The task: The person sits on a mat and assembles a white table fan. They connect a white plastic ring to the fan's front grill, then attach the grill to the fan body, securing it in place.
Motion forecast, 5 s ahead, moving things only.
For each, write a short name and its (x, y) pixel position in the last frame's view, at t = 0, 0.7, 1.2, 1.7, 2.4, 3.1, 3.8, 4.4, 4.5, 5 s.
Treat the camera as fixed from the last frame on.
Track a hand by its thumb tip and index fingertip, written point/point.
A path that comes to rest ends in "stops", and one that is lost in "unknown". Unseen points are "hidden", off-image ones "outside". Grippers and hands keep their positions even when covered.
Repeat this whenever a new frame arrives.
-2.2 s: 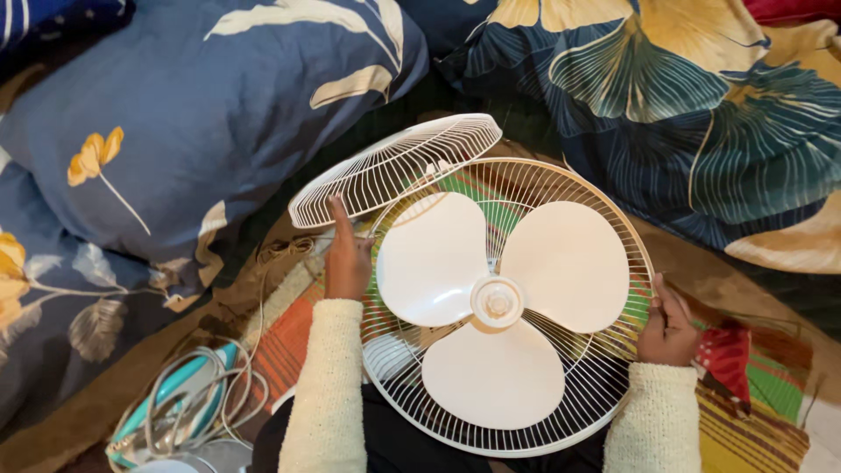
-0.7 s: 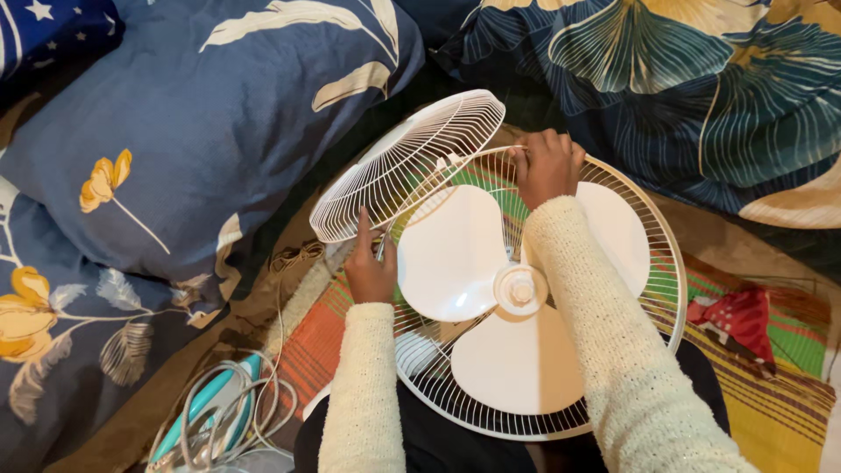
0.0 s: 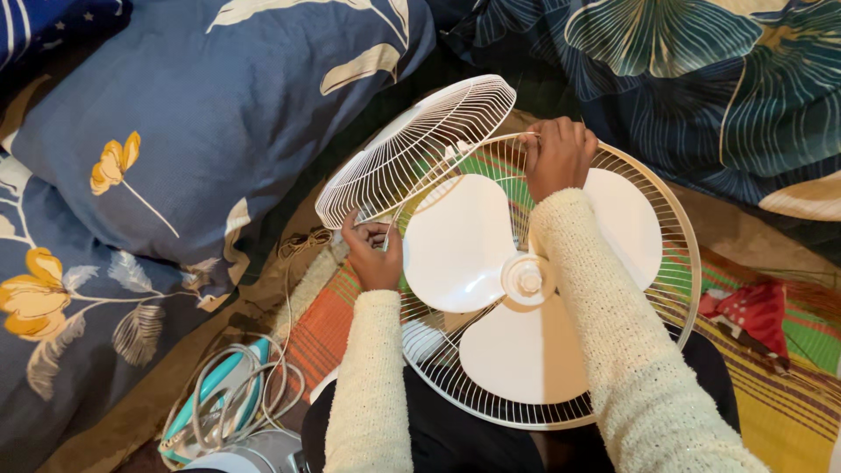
white table fan: (528, 280) (523, 280) (520, 280) (516, 280) (518, 288) (518, 280) (526, 257) (527, 258) (527, 257) (533, 255)
white wire front grill: (415, 148) (413, 148) (418, 151) (418, 151) (422, 160) (415, 167) (437, 170) (416, 183) (415, 186) (383, 216)
left hand: (393, 227)/(356, 209) (388, 233)/(358, 216) (381, 242)/(362, 227) (370, 265)/(381, 260) (370, 271)/(382, 269) (376, 300)/(385, 293) (386, 287)/(391, 273) (383, 280)/(387, 267) (384, 282)/(387, 268) (420, 313)/(394, 267)
right hand: (524, 131)/(533, 134) (556, 142)/(544, 127) (673, 231)/(673, 208) (676, 234)/(674, 220) (680, 249)/(672, 232) (684, 285)/(671, 269) (685, 276)/(665, 265) (678, 286)/(670, 274) (679, 287)/(669, 274) (684, 281)/(672, 264)

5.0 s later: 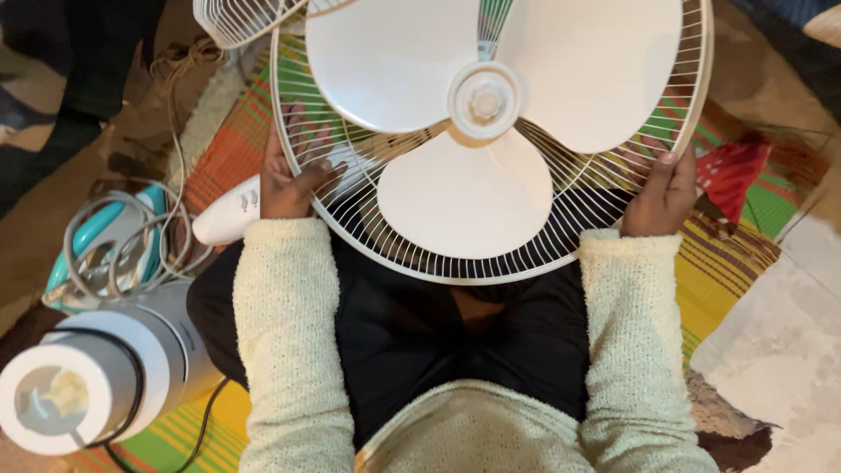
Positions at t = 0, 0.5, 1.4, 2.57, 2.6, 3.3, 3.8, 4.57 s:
white table fan: (484, 100) (483, 97) (493, 81) (474, 77) (475, 77) (476, 83) (466, 75) (460, 65)
white wire front grill: (247, 16) (232, 34) hidden outside outside outside (311, 14) (313, 10)
left hand: (328, 173)/(292, 106) (323, 177)/(282, 100) (326, 168)/(277, 91) (350, 222)/(321, 189) (350, 222)/(325, 190) (342, 216)/(318, 183) (340, 210)/(316, 180) (335, 207)/(317, 177)
right hand: (672, 152)/(666, 125) (664, 155)/(666, 131) (700, 129)/(698, 103) (685, 125)/(676, 101) (684, 125)/(674, 102) (580, 226)/(639, 180) (545, 260)/(596, 212) (582, 227)/(632, 187)

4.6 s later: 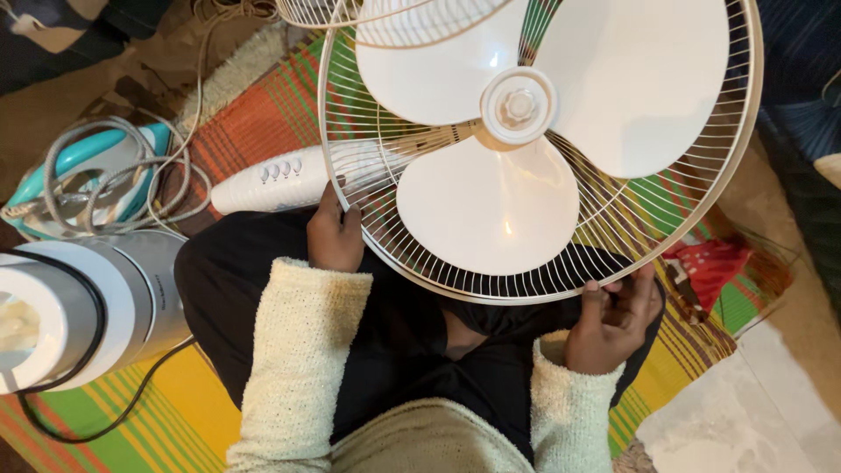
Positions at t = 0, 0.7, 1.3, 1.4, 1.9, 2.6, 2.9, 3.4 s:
white table fan: (516, 105) (517, 100) (519, 99) (517, 97) (528, 111) (525, 113) (528, 114) (537, 127)
white wire front grill: (392, 13) outside outside outside outside outside outside outside
left hand: (353, 207)/(343, 173) (363, 208)/(353, 172) (345, 174)/(337, 137) (336, 144)/(338, 122) (336, 82)/(341, 79) (333, 76)/(343, 72) (339, 81)/(350, 68) (358, 89)/(360, 70)
right hand: (591, 284)/(648, 260) (669, 233)/(704, 212) (665, 238)/(708, 213) (661, 235)/(705, 209) (658, 249)/(699, 225) (654, 248)/(692, 229) (658, 253)/(699, 234) (663, 247)/(730, 230)

